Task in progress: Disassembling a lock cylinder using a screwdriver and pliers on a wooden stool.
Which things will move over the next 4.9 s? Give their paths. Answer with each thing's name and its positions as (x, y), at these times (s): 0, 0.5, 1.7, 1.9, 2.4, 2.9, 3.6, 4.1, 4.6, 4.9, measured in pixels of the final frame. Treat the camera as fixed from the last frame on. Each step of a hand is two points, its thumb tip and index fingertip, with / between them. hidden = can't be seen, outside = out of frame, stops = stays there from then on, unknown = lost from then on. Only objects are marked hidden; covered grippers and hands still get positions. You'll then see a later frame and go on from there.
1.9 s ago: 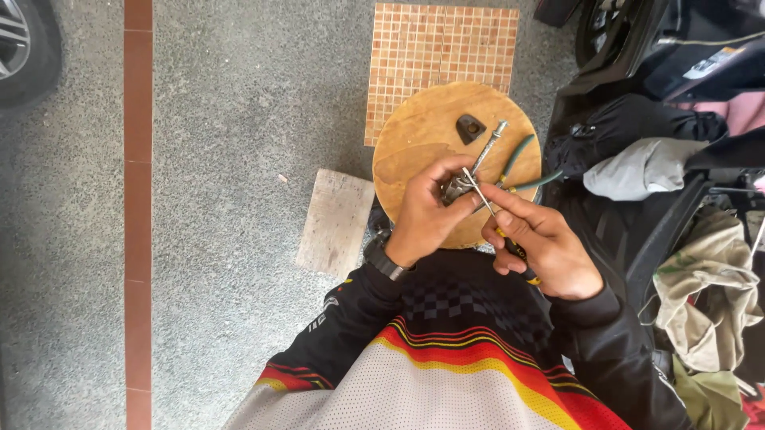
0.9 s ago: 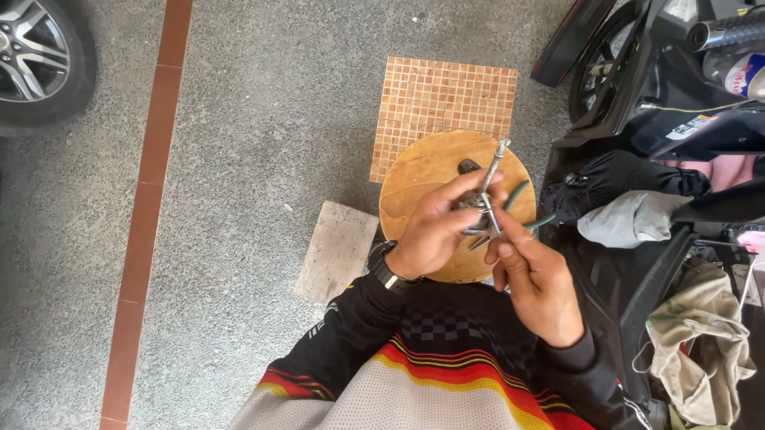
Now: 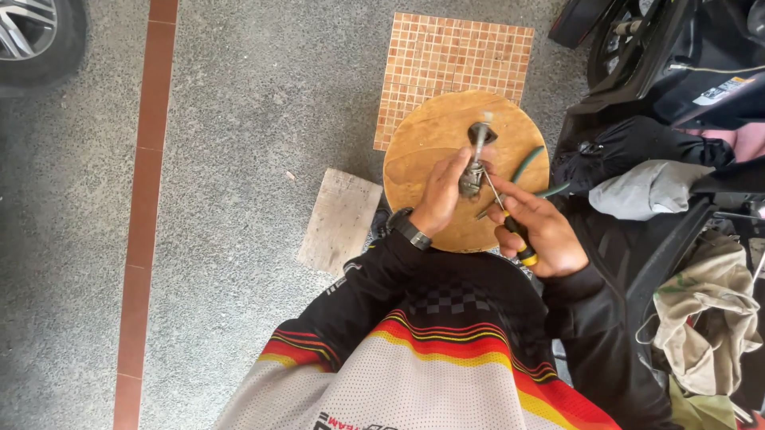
metal lock cylinder with rod: (471, 178) (447, 162) (473, 185) (471, 188) (481, 193) (463, 192) (468, 195) (464, 197) (437, 201) (421, 200)
yellow and black screwdriver: (509, 220) (485, 222) (495, 213) (498, 218) (522, 218) (509, 217) (515, 201) (503, 202) (540, 160) (517, 133)
thin wire spring ring: hidden hidden hidden hidden hidden hidden hidden hidden (513, 146) (508, 128)
left hand: (465, 153)/(487, 149) (434, 132)/(462, 153) (454, 147)/(497, 174) (459, 159)/(499, 167) (484, 208)/(499, 166) (465, 186)/(484, 163) (483, 208)/(478, 149) (476, 208)/(475, 159) (448, 209)/(447, 189) (428, 195)/(420, 182)
right hand: (506, 203)/(489, 178) (487, 229)/(478, 203) (496, 219)/(484, 193) (502, 220)/(488, 195) (521, 221)/(495, 198) (497, 220)/(487, 203) (475, 207)/(478, 177) (483, 192)/(478, 178) (509, 155)/(516, 140) (505, 144)/(510, 132)

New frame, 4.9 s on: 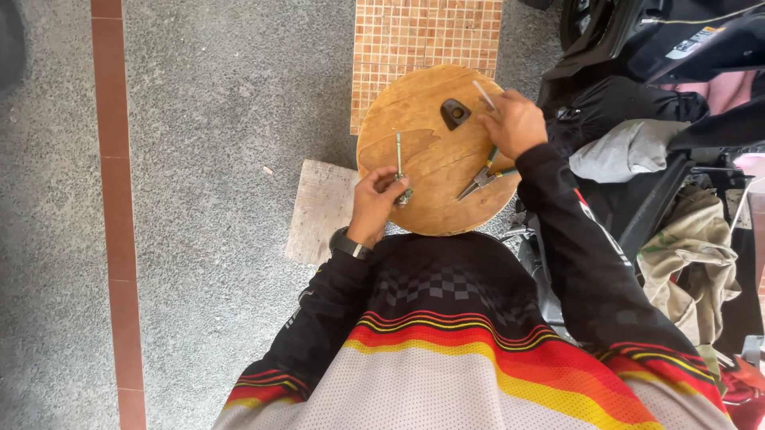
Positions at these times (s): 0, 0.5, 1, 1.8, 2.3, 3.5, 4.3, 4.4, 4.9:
metal lock cylinder with rod: (402, 188) (398, 188) (394, 172) (348, 161) (356, 191) (384, 204) (351, 185) (350, 186) (358, 198)
yellow and black screwdriver: (494, 107) (484, 105) (484, 108) (532, 169) (533, 129) (526, 69) (546, 121) (535, 136) (531, 167)
round wooden stool: (441, 149) (441, 149) (441, 149) (400, 152) (384, 155) (409, 135) (425, 140) (430, 141) (446, 159)
thin wire spring ring: (484, 104) (471, 104) (469, 106) (415, 95) stops
left hand: (407, 181)/(398, 169) (406, 179)/(396, 166) (402, 162)/(396, 155) (364, 160)/(365, 160) (366, 188)/(369, 187) (398, 197)/(395, 201) (369, 178)/(366, 173) (369, 177)/(365, 174) (375, 190)/(373, 193)
right hand: (483, 120)/(487, 107) (472, 112)/(474, 96) (470, 112)/(469, 92) (522, 135)/(519, 133) (510, 112)/(510, 110) (507, 67)/(500, 63) (525, 111)/(535, 97) (514, 119)/(522, 118) (513, 147)/(517, 159)

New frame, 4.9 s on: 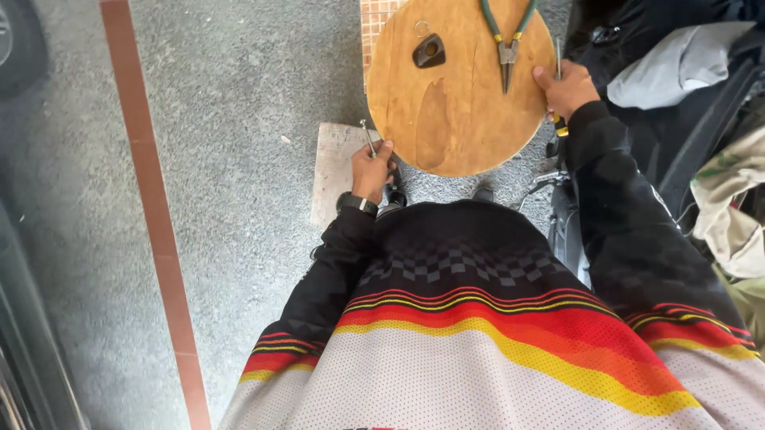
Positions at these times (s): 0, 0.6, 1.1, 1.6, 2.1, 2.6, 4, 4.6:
metal lock cylinder with rod: (373, 150) (371, 189) (374, 184) (373, 226) (373, 226) (374, 228) (372, 254) (434, 280)
yellow and black screwdriver: (558, 82) (540, 113) (541, 148) (537, 210) (541, 207) (540, 207) (539, 217) (478, 286)
round wooden stool: (460, 79) (446, 113) (450, 110) (452, 162) (453, 161) (453, 161) (449, 185) (449, 185)
left hand: (389, 139)/(387, 143) (385, 180)/(384, 178) (391, 176)/(388, 177) (390, 215)/(389, 217) (390, 216)/(388, 216) (391, 217)/(389, 219) (353, 243)/(365, 225) (406, 280)/(438, 255)
right hand: (535, 62)/(541, 77) (521, 104)/(531, 109) (519, 136)/(521, 148) (519, 194)/(522, 202) (517, 195)/(522, 199) (518, 196)/(521, 204) (517, 208)/(521, 194) (434, 284)/(448, 248)

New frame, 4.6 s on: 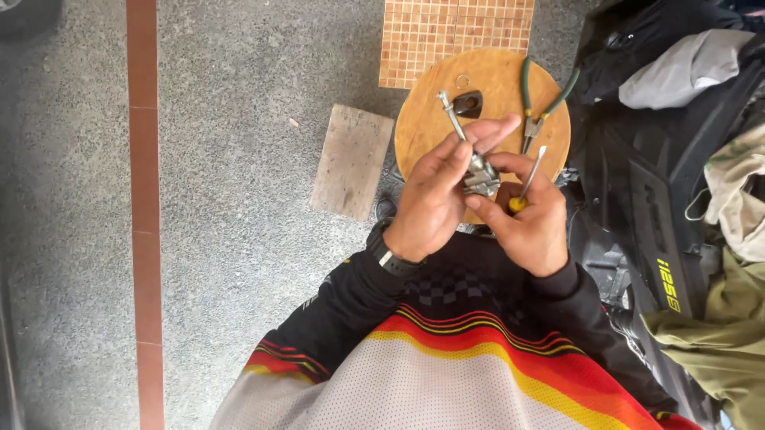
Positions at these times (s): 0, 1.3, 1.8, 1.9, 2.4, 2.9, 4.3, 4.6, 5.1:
metal lock cylinder with rod: (479, 174) (511, 140) (518, 151) (506, 156) (488, 151) (494, 159) (480, 147) stops
yellow and black screwdriver: (520, 199) (557, 177) (559, 159) (545, 163) (546, 167) (536, 166) (504, 159) (505, 155) (508, 152)
left hand: (463, 144)/(500, 126) (493, 140)/(493, 130) (442, 152)/(433, 139) (465, 148)/(488, 124) (482, 115)/(507, 147) (491, 124)/(508, 158) (474, 114)/(489, 145) (470, 112)/(488, 138) (469, 111)/(490, 135)
right hand: (470, 197)/(493, 156) (516, 175)/(529, 146) (504, 176)/(514, 135) (494, 178)/(502, 137) (552, 177)/(526, 147) (576, 180)/(527, 155) (530, 184)/(506, 151) (533, 170)/(503, 144) (533, 164)/(505, 141)

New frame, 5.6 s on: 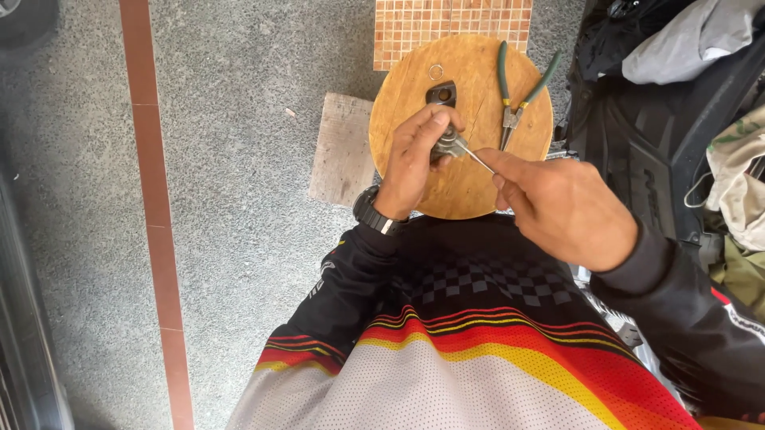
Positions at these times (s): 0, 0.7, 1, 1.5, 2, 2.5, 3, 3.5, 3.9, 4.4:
metal lock cylinder with rod: (448, 142) (450, 134) (451, 138) (442, 147) (434, 142) (437, 149) (426, 149) (421, 144) (425, 141) (443, 159)
yellow and black screwdriver: (493, 172) (489, 165) (489, 168) (460, 169) (445, 161) (462, 169) (440, 168) (432, 164) (435, 159) (484, 174)
left hand: (444, 113)/(462, 131) (437, 98)/(466, 135) (437, 103)/(467, 136) (419, 114)/(449, 139) (405, 114)/(439, 137) (413, 114)/(447, 143) (398, 118)/(432, 140) (393, 118)/(426, 137) (398, 117)/(430, 135) (433, 125)/(454, 152)
right hand: (509, 187)/(476, 152) (499, 170)/(468, 143) (496, 173)/(469, 149) (482, 177)/(454, 158) (464, 184)/(440, 155) (461, 162)/(473, 182) (449, 168)/(448, 173) (448, 184)/(433, 156) (451, 178)/(435, 148) (474, 181)/(470, 166)

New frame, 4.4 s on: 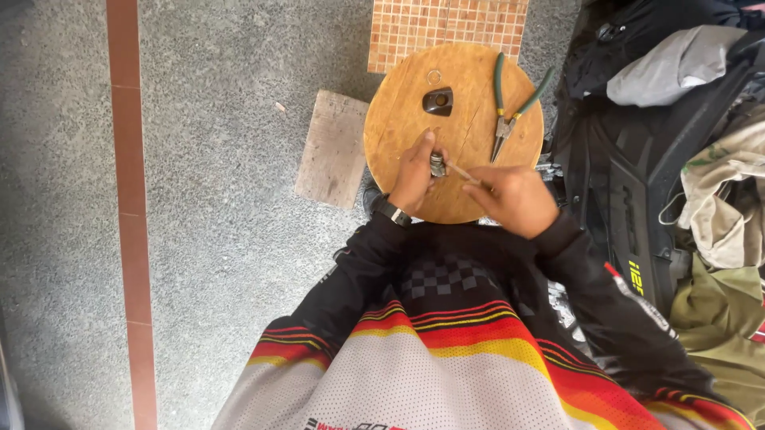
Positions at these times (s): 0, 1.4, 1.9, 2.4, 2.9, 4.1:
metal lock cylinder with rod: (438, 165) (440, 180) (432, 183) (433, 183) (430, 188) (438, 196)
yellow and black screwdriver: (476, 183) (506, 119) (483, 116) (480, 176) (473, 181) (489, 183)
small round metal cap: hidden (480, 118) (463, 124) stops
left hand: (430, 131)/(448, 159) (444, 172)/(462, 168) (437, 175)/(455, 170) (440, 174)/(451, 177) (438, 181)/(450, 182) (443, 206)/(449, 194)
right hand: (466, 188)/(462, 174) (479, 128)/(486, 112) (467, 130)/(477, 113) (481, 178)/(484, 174) (473, 184)/(478, 182) (479, 183)/(508, 192)

